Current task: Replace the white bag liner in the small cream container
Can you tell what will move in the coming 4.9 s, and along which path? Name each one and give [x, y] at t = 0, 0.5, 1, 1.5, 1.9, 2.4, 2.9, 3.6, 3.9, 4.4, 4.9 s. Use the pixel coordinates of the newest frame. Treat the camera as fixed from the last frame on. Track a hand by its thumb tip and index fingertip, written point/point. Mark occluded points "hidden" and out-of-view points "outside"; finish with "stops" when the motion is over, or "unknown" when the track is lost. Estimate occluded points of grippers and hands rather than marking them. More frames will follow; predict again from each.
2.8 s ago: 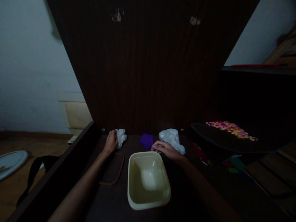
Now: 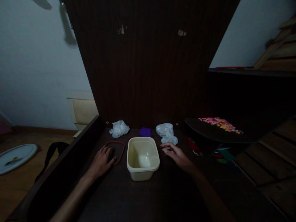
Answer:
large white plastic bag liner: [166, 133] [166, 133] [164, 132] [169, 124] [161, 116] [150, 146] [148, 144] [149, 148] [148, 149] [144, 145] [143, 143]
left hand: [114, 156]/[114, 149] [115, 157]/[115, 146] [134, 172]/[134, 153] [135, 165]/[135, 148] [137, 162]/[137, 146] [138, 162]/[137, 143] [142, 141]/[145, 132] [145, 141]/[160, 140] [147, 144]/[156, 144] [145, 141]/[145, 141] [141, 140]/[147, 137]
right hand: [163, 149]/[161, 147] [166, 140]/[164, 138] [165, 136]/[164, 128] [172, 118]/[173, 115] [166, 105]/[171, 103] [153, 139]/[144, 132] [154, 136]/[142, 133] [158, 140]/[159, 141] [153, 148]/[156, 146] [151, 144]/[150, 143] [150, 141]/[151, 148]

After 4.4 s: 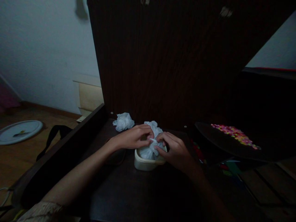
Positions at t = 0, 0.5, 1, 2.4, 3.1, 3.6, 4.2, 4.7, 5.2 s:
left hand: [152, 141]/[152, 142] [148, 140]/[155, 138] [150, 139]/[154, 134] [149, 138]/[154, 135] [147, 136]/[153, 130] [145, 135]/[149, 129] [144, 134]/[147, 129] [143, 131]/[145, 126] [147, 133]/[146, 128]
right hand: [157, 146]/[157, 144] [158, 142]/[158, 151] [153, 142]/[150, 134] [154, 141]/[154, 143] [150, 142]/[150, 141] [148, 146]/[154, 144] [147, 147]/[154, 144] [149, 144]/[150, 146] [147, 139]/[149, 135]

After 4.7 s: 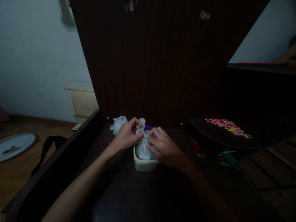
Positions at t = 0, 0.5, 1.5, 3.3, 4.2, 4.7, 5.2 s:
large white plastic bag liner: [144, 146] [145, 147] [145, 147] [147, 129] [144, 138] [145, 132] [150, 141]
left hand: [140, 133]/[141, 128] [144, 134]/[143, 130] [145, 133]/[144, 130] [146, 124]/[140, 118] [150, 127]/[144, 121] [129, 116]/[127, 115] [133, 118]/[131, 121]
right hand: [148, 145]/[148, 147] [145, 141]/[147, 136] [145, 141]/[147, 139] [157, 141]/[161, 139] [147, 122]/[151, 116] [166, 121]/[171, 116] [171, 175]/[172, 175]

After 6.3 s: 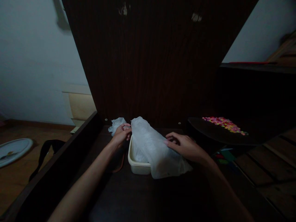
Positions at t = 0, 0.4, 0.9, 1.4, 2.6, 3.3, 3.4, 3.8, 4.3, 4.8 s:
large white plastic bag liner: [154, 150] [153, 147] [143, 163] [141, 168] [151, 158] [138, 137] [137, 136] [138, 132] [141, 144] [144, 147]
right hand: [165, 141]/[165, 140] [166, 140]/[166, 139] [145, 204]/[147, 201] [150, 145]/[150, 150] [163, 125]/[167, 132] [147, 155]/[145, 142] [146, 152]/[146, 140] [171, 124]/[168, 125] [167, 142]/[168, 136] [155, 149]/[155, 147]

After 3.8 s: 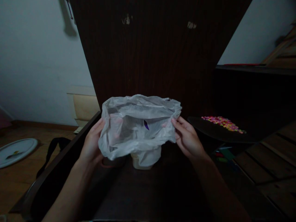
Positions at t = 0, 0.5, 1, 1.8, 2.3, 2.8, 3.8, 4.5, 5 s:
large white plastic bag liner: [140, 128] [143, 141] [145, 144] [146, 143] [145, 148] [148, 153] [145, 154] stops
left hand: [114, 119]/[115, 116] [118, 137]/[114, 133] [133, 153]/[138, 151] [139, 161]/[139, 149] [135, 170]/[143, 168] [137, 182]/[132, 179] [135, 160]/[133, 165] [128, 140]/[131, 142] [127, 147]/[125, 154]
right hand: [170, 120]/[167, 121] [166, 139]/[168, 133] [155, 147]/[156, 145] [156, 132]/[157, 135] [158, 131]/[158, 133] [159, 129]/[160, 134] unknown

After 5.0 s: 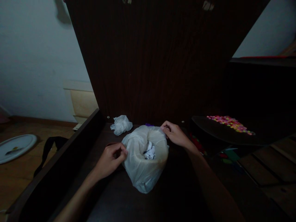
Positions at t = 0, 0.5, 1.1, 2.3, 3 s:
large white plastic bag liner: [146, 158] [147, 164] stops
left hand: [128, 150]/[125, 157] [125, 169]/[119, 175] [132, 156]/[128, 162] [136, 140]/[139, 140] [130, 132]/[131, 130]
right hand: [161, 127]/[161, 131] [159, 125]/[160, 131] [159, 130]/[165, 138] [163, 162]/[163, 166] [170, 163]/[170, 163]

